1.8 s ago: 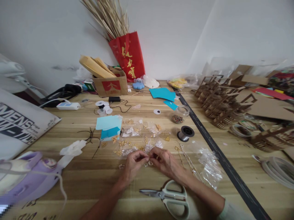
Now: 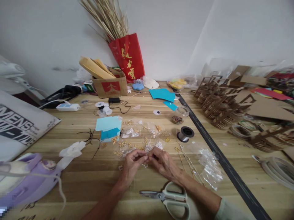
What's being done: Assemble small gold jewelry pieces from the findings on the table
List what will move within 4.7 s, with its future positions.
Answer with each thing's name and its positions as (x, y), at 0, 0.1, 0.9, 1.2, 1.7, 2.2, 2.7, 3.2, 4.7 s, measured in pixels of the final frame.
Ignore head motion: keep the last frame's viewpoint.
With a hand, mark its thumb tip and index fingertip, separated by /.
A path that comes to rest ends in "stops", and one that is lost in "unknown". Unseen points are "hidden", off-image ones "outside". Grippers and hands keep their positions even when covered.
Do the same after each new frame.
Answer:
small gold jewelry piece: (145, 164) (146, 164) (147, 164) (147, 164) (146, 165) (146, 164) (149, 162) stops
left hand: (148, 157)/(146, 155) (149, 159)/(146, 152) (146, 159)/(150, 159) (146, 159)/(150, 160) (147, 158)/(149, 161) stops

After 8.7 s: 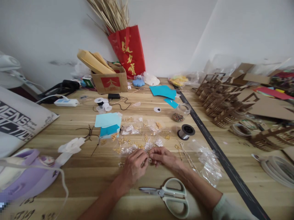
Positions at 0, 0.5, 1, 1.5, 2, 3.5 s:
left hand: (146, 158)/(149, 162) (145, 157)/(147, 160) (150, 158)/(151, 161) (150, 157)/(149, 158) (149, 158)/(152, 162) (147, 153)/(149, 155)

